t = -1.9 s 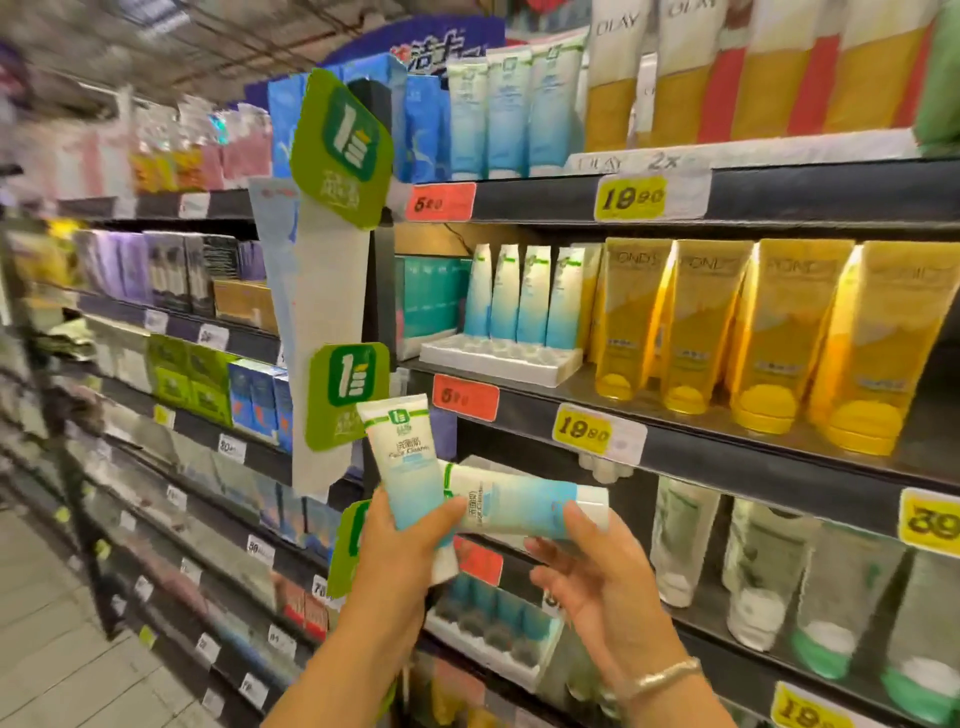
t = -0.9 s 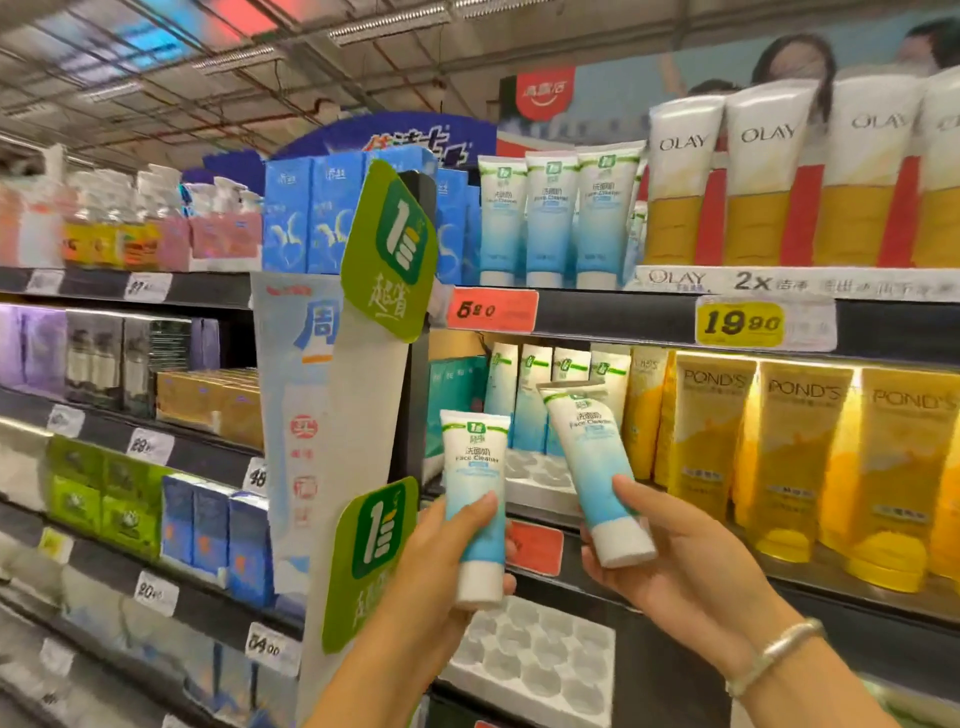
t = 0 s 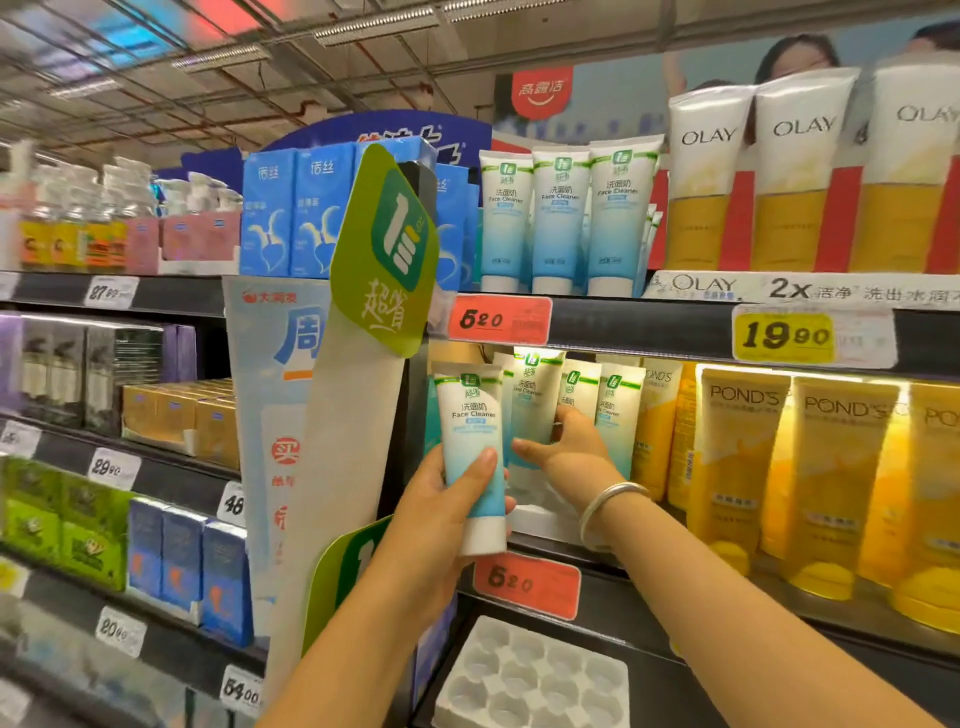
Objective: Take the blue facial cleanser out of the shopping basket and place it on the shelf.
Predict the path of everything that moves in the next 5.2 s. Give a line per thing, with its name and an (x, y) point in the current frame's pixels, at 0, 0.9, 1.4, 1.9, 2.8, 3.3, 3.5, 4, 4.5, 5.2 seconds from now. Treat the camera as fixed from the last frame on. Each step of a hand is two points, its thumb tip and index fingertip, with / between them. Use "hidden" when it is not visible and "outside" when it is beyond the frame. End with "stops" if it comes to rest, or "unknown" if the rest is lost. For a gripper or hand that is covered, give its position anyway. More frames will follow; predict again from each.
blue and white facial cleanser tube: (474, 455) (483, 405) (496, 406) (485, 405) (482, 409) stops
left hand: (498, 455)/(495, 435) (501, 405)/(489, 388) (517, 417)/(490, 391) (508, 428)/(469, 376) (498, 439)/(469, 412) (495, 443)/(488, 423) (551, 516)/(556, 501) outside unknown
right hand: (507, 442)/(525, 420) (509, 442)/(534, 435) (511, 442)/(539, 438) (513, 445)/(535, 435) (515, 442)/(537, 430) (571, 432)/(572, 426) (620, 497)/(618, 501) outside unknown

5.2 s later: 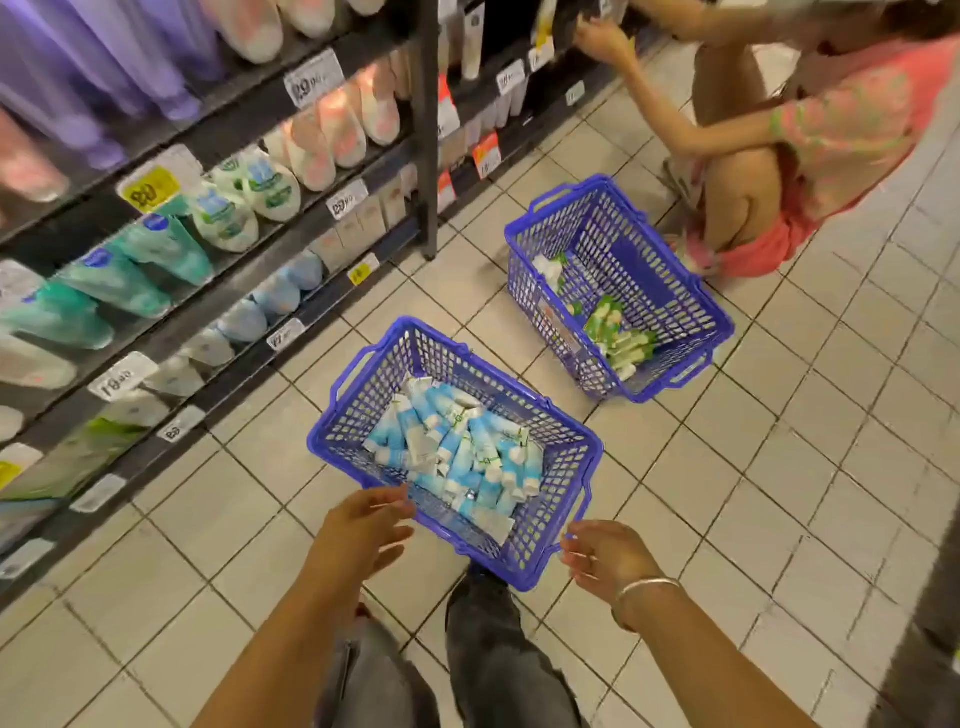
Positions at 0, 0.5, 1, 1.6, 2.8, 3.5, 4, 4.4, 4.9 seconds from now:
blue and white facial cleanser tube: (483, 441) (483, 441) (481, 430) (477, 420) outside hidden hidden hidden hidden
left hand: (409, 504)/(412, 493) (403, 445)/(405, 443) (420, 431)/(407, 429) (428, 426)/(420, 420) unknown
right hand: (571, 534)/(570, 532) (490, 479)/(486, 474) (475, 430)/(484, 422) (482, 413)/(486, 405) outside unknown

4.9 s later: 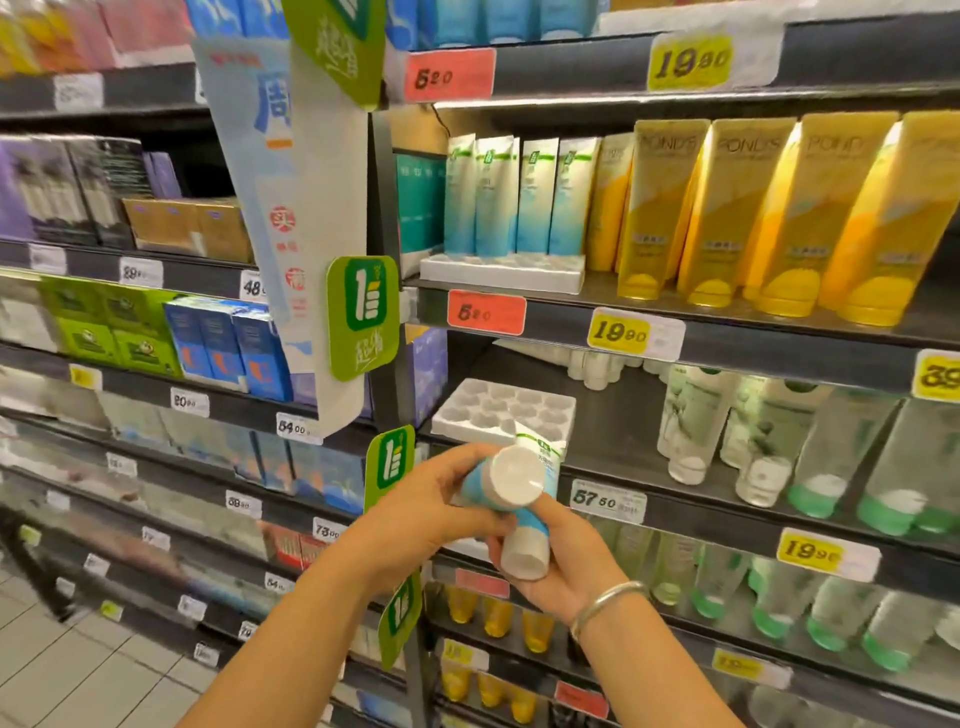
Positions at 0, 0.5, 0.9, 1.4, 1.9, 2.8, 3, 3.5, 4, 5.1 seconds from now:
blue and white facial cleanser tube: (499, 483) (461, 490) (449, 414) (445, 371) (479, 242) (500, 205) (521, 193) (547, 192) (553, 188) (545, 179)
blue and white facial cleanser tube: (530, 507) (518, 463) (491, 384) (568, 273) (579, 200) (574, 208) (582, 209) (588, 212) (587, 216) (595, 261)
left hand: (519, 520)/(528, 457) (479, 453)/(444, 379) (427, 372)/(450, 366) (455, 359)/(452, 346) (502, 242)/(499, 223) (516, 200)/(518, 194) (537, 192)/(520, 170) (561, 214)/(540, 172) (564, 214)/(542, 175) (551, 198)/(522, 141)
right hand: (507, 485)/(489, 477) (467, 465)/(475, 437) (423, 407)/(453, 364) (555, 252)/(557, 256) (566, 178)/(553, 182) (560, 191)/(559, 198) (570, 189)/(567, 196) (576, 190)/(577, 193) (576, 192)/(577, 196) (596, 236)/(570, 242)

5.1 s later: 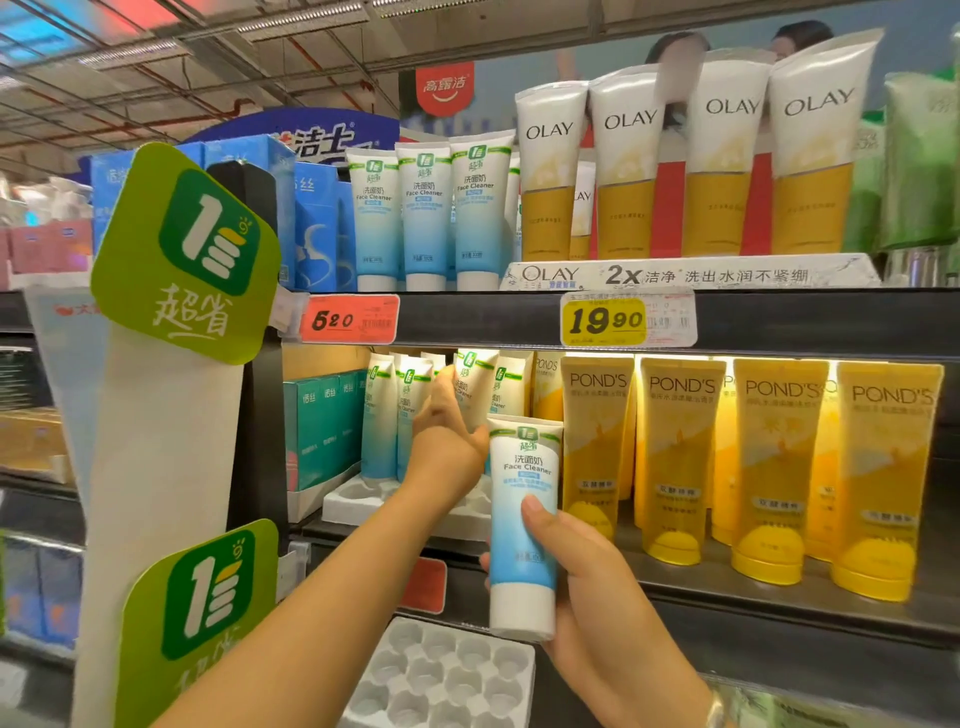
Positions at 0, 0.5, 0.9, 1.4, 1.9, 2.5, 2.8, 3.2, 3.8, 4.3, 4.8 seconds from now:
blue and white facial cleanser tube: (474, 393) (472, 398) (469, 411) (455, 413) stops
blue and white facial cleanser tube: (525, 525) (532, 533) (525, 528) (499, 435) (500, 412) stops
left hand: (480, 416)/(447, 356) (480, 400)/(452, 343) (470, 395)/(446, 343) (457, 414)/(436, 373) (413, 446)/(411, 423) (398, 486)/(403, 452) (378, 504)/(393, 470) (368, 511)/(390, 483) unknown
right hand: (519, 506)/(494, 496) (521, 517)/(492, 504) (516, 514)/(494, 502) (483, 419)/(479, 419) (490, 419)/(512, 405) (490, 422)/(521, 411) (488, 441)/(519, 426) (497, 449)/(513, 447) unknown

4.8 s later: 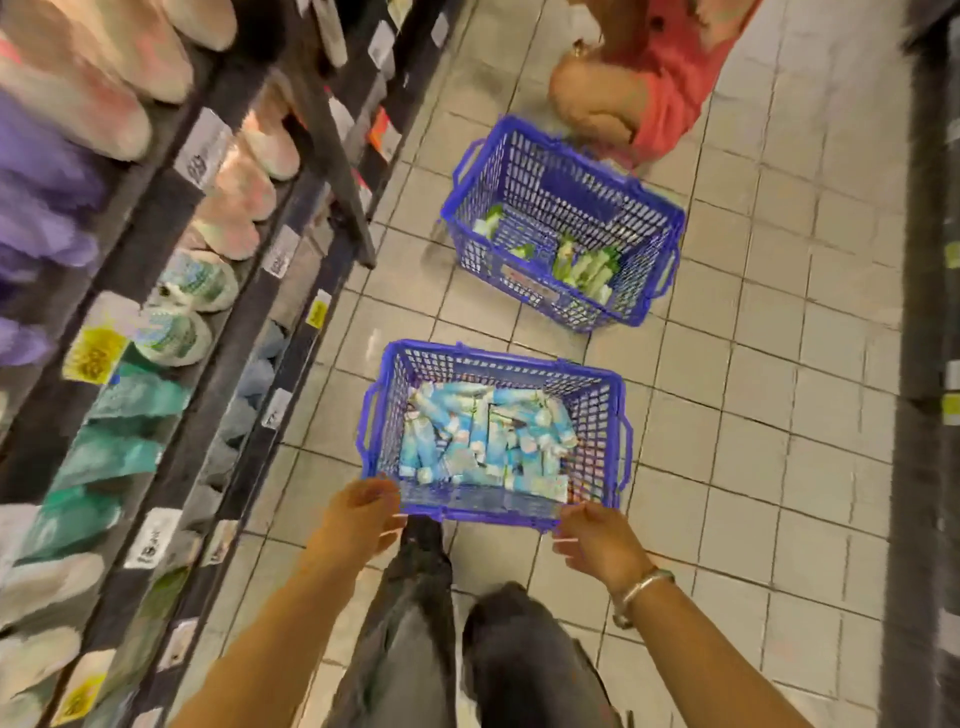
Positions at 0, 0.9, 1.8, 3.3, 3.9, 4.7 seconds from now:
blue and white facial cleanser tube: (458, 461) (455, 467) (397, 371) hidden hidden hidden
blue and white facial cleanser tube: (497, 443) (497, 439) (487, 358) hidden hidden hidden
left hand: (401, 495)/(405, 488) (443, 478)/(435, 465) (412, 402)/(414, 385) unknown
right hand: (565, 517)/(556, 520) (483, 452)/(497, 453) (470, 366)/(472, 356) unknown

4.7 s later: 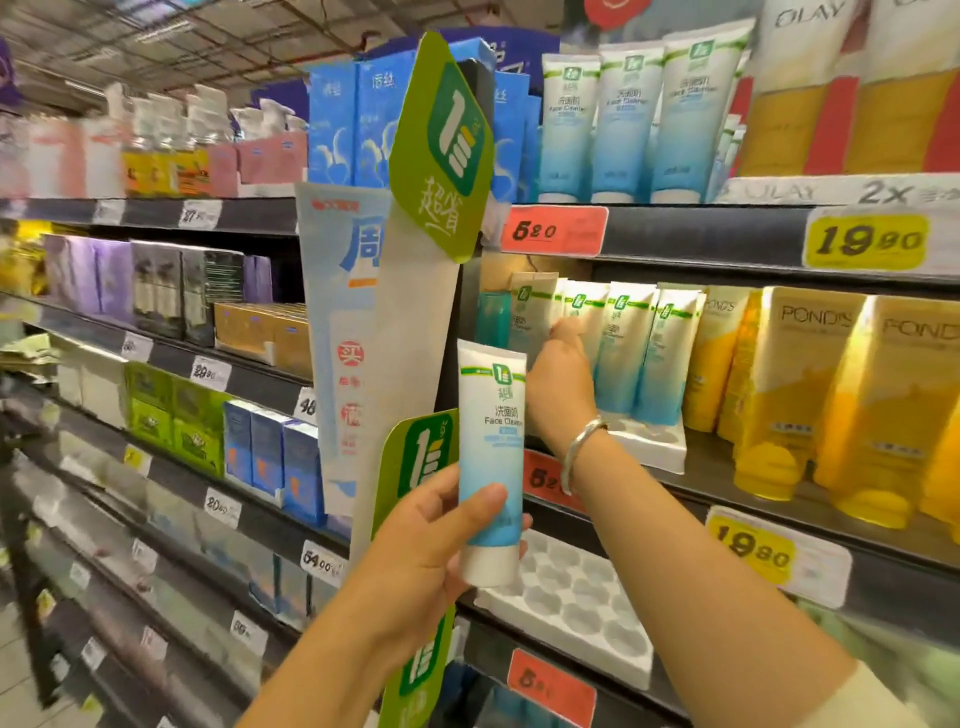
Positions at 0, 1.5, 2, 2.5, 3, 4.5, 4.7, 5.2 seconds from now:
blue and white facial cleanser tube: (490, 462) (575, 335) (573, 345) hidden hidden hidden hidden hidden
left hand: (509, 499)/(516, 465) (553, 374)/(548, 345) (554, 389)/(569, 380) outside unknown
right hand: (518, 357)/(545, 331) (557, 326)/(582, 320) (602, 354)/(611, 364) outside unknown

